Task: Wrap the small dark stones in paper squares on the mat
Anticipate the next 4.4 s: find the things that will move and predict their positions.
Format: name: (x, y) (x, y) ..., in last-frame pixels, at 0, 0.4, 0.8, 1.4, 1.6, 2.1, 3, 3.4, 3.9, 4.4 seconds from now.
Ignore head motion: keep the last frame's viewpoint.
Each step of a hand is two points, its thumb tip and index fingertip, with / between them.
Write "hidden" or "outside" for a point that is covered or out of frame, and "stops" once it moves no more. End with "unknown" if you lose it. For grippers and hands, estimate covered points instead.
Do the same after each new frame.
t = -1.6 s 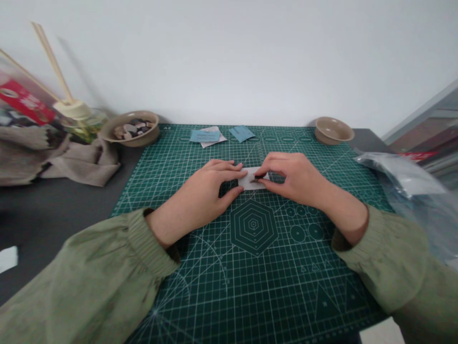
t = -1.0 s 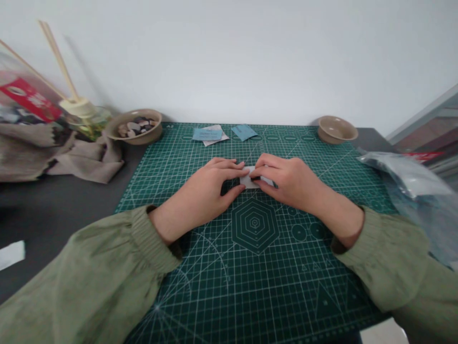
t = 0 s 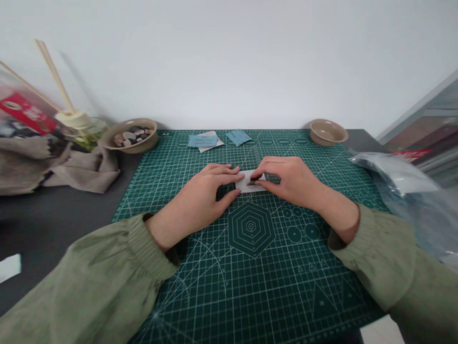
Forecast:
small dark round stone: (254, 180) (258, 168) (249, 178) (245, 180) stops
right hand: (254, 183)/(249, 182) (262, 173)/(262, 166) (255, 181)/(252, 173) (253, 187)/(248, 176) (254, 190)/(249, 170) (256, 187)/(252, 176) (256, 191)/(251, 178) (257, 188)/(252, 179) stops

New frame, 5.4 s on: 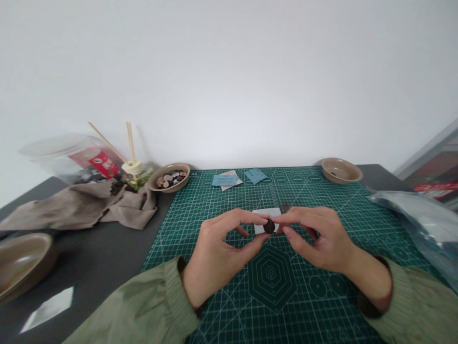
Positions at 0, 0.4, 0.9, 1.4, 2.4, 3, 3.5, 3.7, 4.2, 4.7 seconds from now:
small dark round stone: (269, 226) (266, 230) (268, 229) (270, 229) (270, 226) (269, 226) (270, 217) (269, 218) stops
left hand: (265, 234)/(268, 224) (264, 235)/(275, 225) (265, 235)/(271, 226) (267, 236)/(274, 226) (267, 233)/(268, 224) (266, 233)/(270, 225) (259, 229)/(264, 210) (259, 234)/(264, 218) stops
right hand: (286, 231)/(274, 224) (273, 232)/(269, 230) (274, 227)/(267, 230) (274, 229)/(259, 227) (284, 223)/(274, 222) (283, 225)/(274, 223) (273, 219)/(267, 217) (273, 220)/(268, 214) (272, 222)/(267, 217) (276, 222)/(265, 220)

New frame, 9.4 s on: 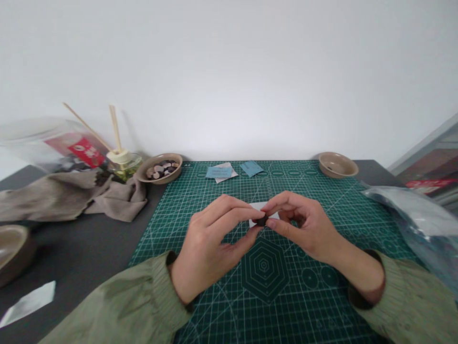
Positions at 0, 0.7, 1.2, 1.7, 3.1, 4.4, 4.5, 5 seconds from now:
right hand: (266, 225)/(262, 213) (269, 229)/(269, 217) (272, 231)/(272, 215) (271, 230)/(271, 218) (274, 204)/(269, 200) (265, 213)/(267, 209) stops

